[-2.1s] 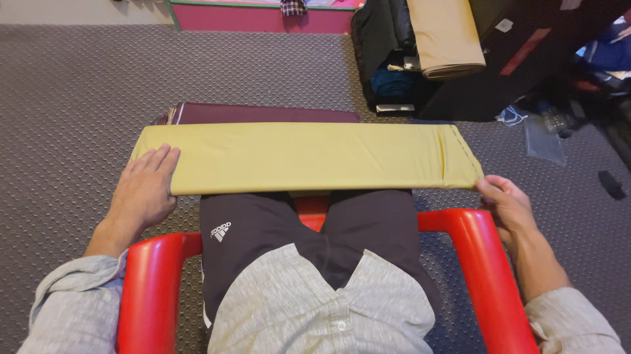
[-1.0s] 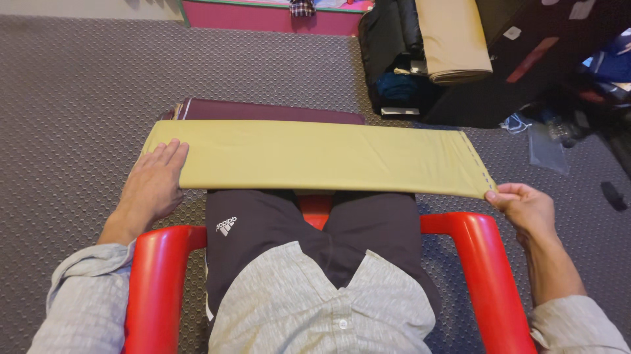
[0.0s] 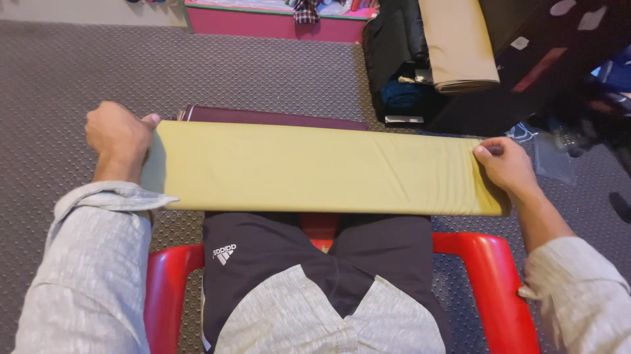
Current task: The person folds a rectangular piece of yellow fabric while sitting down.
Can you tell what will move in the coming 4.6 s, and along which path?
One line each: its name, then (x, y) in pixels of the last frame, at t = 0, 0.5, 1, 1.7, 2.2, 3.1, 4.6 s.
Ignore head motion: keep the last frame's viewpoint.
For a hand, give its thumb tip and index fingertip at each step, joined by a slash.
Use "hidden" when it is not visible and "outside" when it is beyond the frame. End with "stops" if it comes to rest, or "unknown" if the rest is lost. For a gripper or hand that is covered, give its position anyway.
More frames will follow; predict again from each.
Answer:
yellow fabric bolt: (321, 170) (322, 170) (327, 172) (321, 173) (310, 172) (311, 159) (311, 161)
left hand: (159, 118)/(121, 125) (141, 115)/(129, 120) (183, 111)/(176, 124) (151, 116)/(150, 120) (228, 150)/(211, 125) (161, 134)/(153, 131) (116, 149)/(126, 170)
right hand: (477, 149)/(481, 148) (472, 142)/(469, 140) (476, 139)/(471, 142) (474, 144)/(469, 143) (429, 167)/(441, 145) (515, 163)/(502, 166) (479, 169)/(473, 169)

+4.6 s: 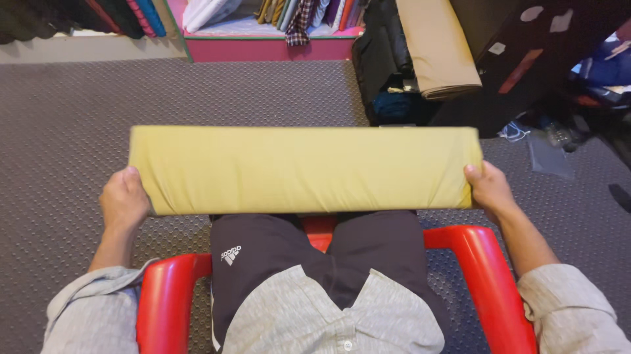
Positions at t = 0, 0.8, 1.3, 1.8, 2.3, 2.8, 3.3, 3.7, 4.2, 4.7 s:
left hand: (130, 169)/(139, 188) (171, 208)/(158, 198) (160, 202)/(144, 200) (160, 198)/(152, 189) (156, 182)/(153, 189) (173, 182)/(156, 192) (169, 198)/(157, 201) (172, 188)/(158, 189) (169, 186)/(159, 189) (176, 189)/(154, 197)
right hand: (467, 166)/(462, 167) (459, 210)/(460, 197) (469, 202)/(486, 197) (465, 202)/(479, 196) stops

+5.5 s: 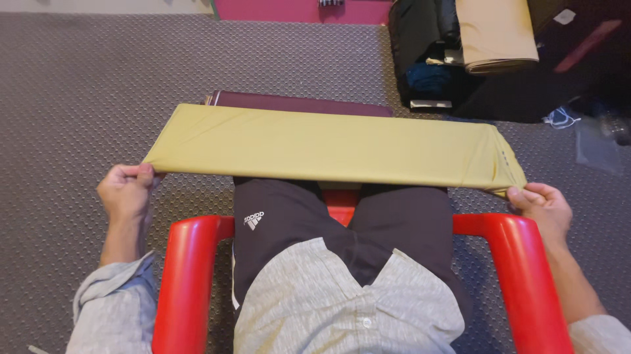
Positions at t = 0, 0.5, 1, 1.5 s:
yellow fabric bolt: (337, 148) (338, 144) (340, 146) (347, 138)
left hand: (148, 162)/(143, 171) (148, 169)/(152, 167) (149, 182)/(144, 139) (171, 137)/(193, 125)
right hand: (510, 191)/(528, 187) (512, 192)/(523, 185) (531, 200)/(542, 182) (524, 159)/(493, 137)

